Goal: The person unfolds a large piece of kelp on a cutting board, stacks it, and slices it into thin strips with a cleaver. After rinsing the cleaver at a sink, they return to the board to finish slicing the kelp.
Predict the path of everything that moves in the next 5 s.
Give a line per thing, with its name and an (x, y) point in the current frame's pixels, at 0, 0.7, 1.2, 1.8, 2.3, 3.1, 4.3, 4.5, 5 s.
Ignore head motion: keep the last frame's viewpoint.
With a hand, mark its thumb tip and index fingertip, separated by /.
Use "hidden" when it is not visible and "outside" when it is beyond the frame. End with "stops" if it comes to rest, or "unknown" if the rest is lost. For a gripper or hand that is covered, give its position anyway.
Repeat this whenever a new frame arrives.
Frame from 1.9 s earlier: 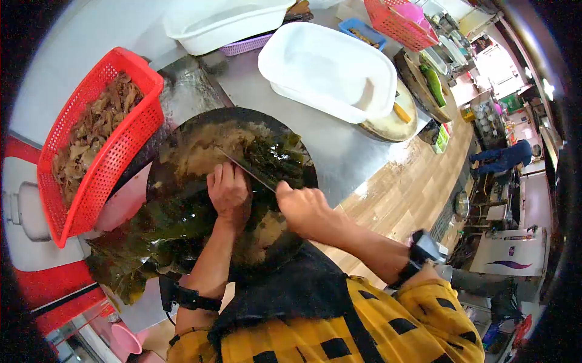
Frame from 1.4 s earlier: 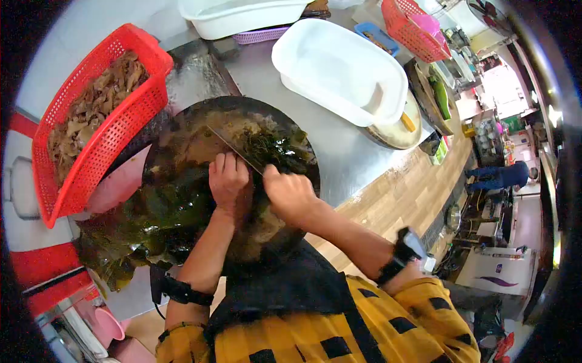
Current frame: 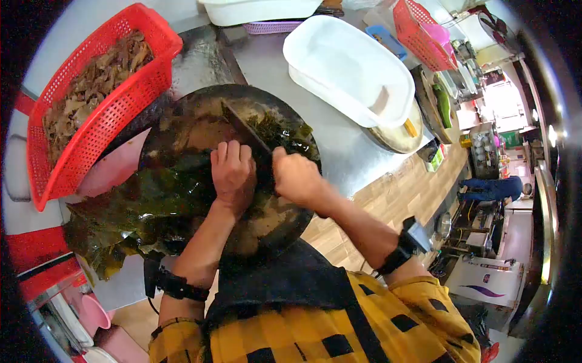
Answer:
steel cleaver with dark handle: (255, 138) (261, 153) (260, 123) (252, 145) (261, 144) (221, 137) (308, 136) (304, 142) (311, 145)
large dark green kelp sheet: (159, 204) (163, 206) (156, 212) (157, 209) (158, 209) (157, 206) (172, 203) (165, 205) (165, 205)
left hand: (247, 159)/(245, 156) (247, 157)/(245, 154) (238, 159)/(238, 153) (239, 159)/(237, 155) (240, 157)/(237, 157) (241, 157)/(239, 156) (242, 138)/(241, 134) (209, 150)/(203, 147) (210, 154)/(202, 152)
right hand: (282, 173)/(283, 166) (283, 194)/(289, 184) (279, 146)/(284, 149) (283, 179)/(285, 170) (290, 184)/(292, 174) (254, 172)/(256, 158) (321, 153)/(326, 153) (317, 164)/(322, 163) (320, 174)/(325, 173)

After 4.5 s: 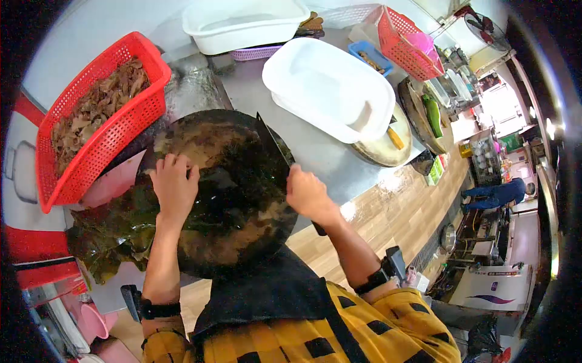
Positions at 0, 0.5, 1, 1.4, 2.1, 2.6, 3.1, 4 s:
steel cleaver with dark handle: (277, 159) (285, 161) (286, 164) (300, 161) (297, 185) (295, 209) (295, 204) (250, 195)
right hand: (290, 179)/(296, 178) (294, 188)/(300, 187) (295, 193)/(302, 192) (305, 188)/(312, 187) (309, 208)/(314, 206) (309, 234)/(316, 231) (310, 231)/(317, 228) (267, 228)/(277, 226)

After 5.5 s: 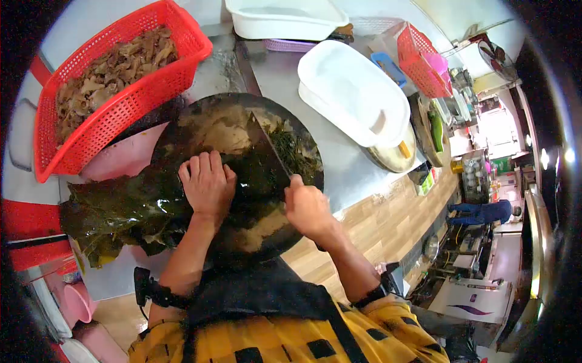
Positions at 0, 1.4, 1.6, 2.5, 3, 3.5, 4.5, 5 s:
steel cleaver with dark handle: (276, 156) (263, 162) (266, 159) (260, 161) (301, 153) (287, 150) (312, 179) (306, 180)
large dark green kelp sheet: (162, 201) (161, 201) (157, 202) (153, 196) (149, 197) (154, 195) stops
left hand: (222, 169)/(215, 159) (222, 165)/(215, 154) (225, 167)/(217, 155) (226, 168)/(220, 156) (226, 167)/(218, 154) (334, 198)/(337, 161) (242, 116)/(235, 97) (323, 198)/(333, 165)
right hand: (288, 193)/(295, 193) (276, 190)/(284, 190) (278, 194)/(286, 193) (282, 199)/(285, 192) (307, 184)/(306, 187) (299, 189)/(295, 180) (357, 206)/(364, 194) (339, 187)/(341, 180)

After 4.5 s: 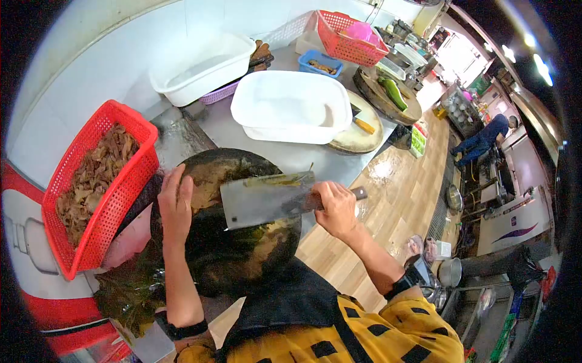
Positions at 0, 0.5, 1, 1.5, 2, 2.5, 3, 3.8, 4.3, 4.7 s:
steel cleaver with dark handle: (277, 198) (276, 201) (289, 207) (311, 174) (296, 162) (296, 162) (296, 162) hidden hidden hidden
dark cleaver with yellow handle: (356, 117) (356, 117) (356, 117) (356, 117) (356, 107) (371, 117) (397, 229) outside outside outside
left hand: (188, 178)/(181, 165) (286, 210)/(283, 179) (240, 184)/(236, 162) (247, 177)/(241, 164) (208, 201)/(193, 191) (203, 205)/(190, 201) (299, 180)/(298, 165) outside outside outside
right hand: (319, 203)/(317, 190) (298, 194)/(296, 187) (329, 197)/(330, 191) (330, 186)/(333, 176) (362, 121)/(364, 118) (382, 136)/(385, 132) (385, 255)/(388, 255) outside outside outside

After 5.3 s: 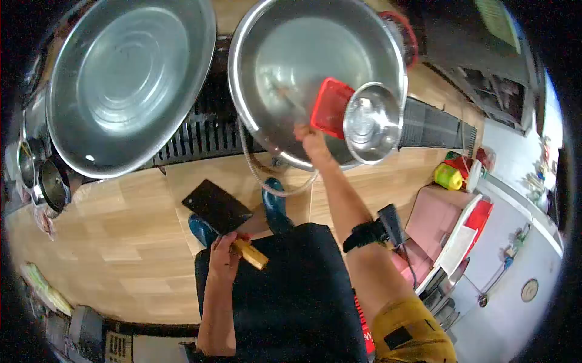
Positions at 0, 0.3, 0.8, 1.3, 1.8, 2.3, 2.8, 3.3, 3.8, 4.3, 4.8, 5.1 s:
dark cleaver with yellow handle: (222, 212) (225, 184) (226, 172) (227, 172) (224, 188) (182, 299) outside outside outside outside outside outside
left hand: (232, 234)/(241, 235) (244, 207)/(247, 206) (243, 191)/(247, 192) (242, 193)/(250, 195) (237, 221)/(245, 223) (210, 326)/(223, 322) outside outside outside outside outside outside
right hand: (296, 130)/(295, 125) (289, 126)/(281, 126) (259, 189)/(255, 170) (300, 120)/(295, 123) (256, 168)/(256, 166) (211, 204)/(218, 217) (209, 349)/(197, 335) outside outside outside outside outside

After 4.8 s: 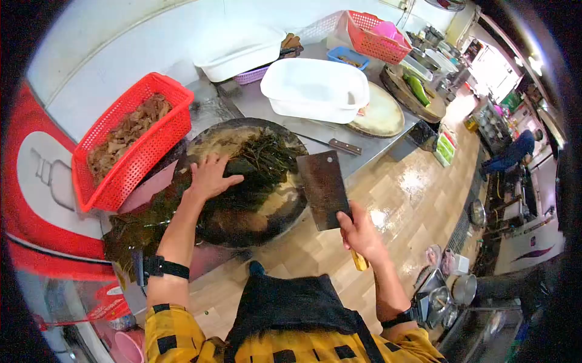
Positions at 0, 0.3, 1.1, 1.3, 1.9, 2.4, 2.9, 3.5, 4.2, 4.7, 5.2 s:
dark cleaver with yellow handle: (326, 196) (274, 159) (247, 157) (249, 156) (250, 151) (250, 137) (246, 142) (242, 142) (243, 138) (242, 145) (241, 155)
large dark green kelp sheet: (182, 204) (181, 209) (184, 210) (182, 212) (179, 213) stops
left hand: (237, 177)/(225, 157) (230, 166)/(225, 159) (238, 164)/(234, 159) (237, 164)/(233, 159) (219, 166)/(213, 165) (220, 166)/(213, 165) (218, 166)/(213, 165) stops
right hand: (339, 215)/(343, 220) (288, 186)/(296, 179) (269, 176)/(269, 171) (266, 174)/(272, 171) (263, 171)/(270, 168) (261, 160)/(269, 157) (261, 163)/(268, 158) (260, 164)/(265, 160) (255, 165)/(261, 163) (256, 165)/(264, 163) (257, 175)/(261, 172)

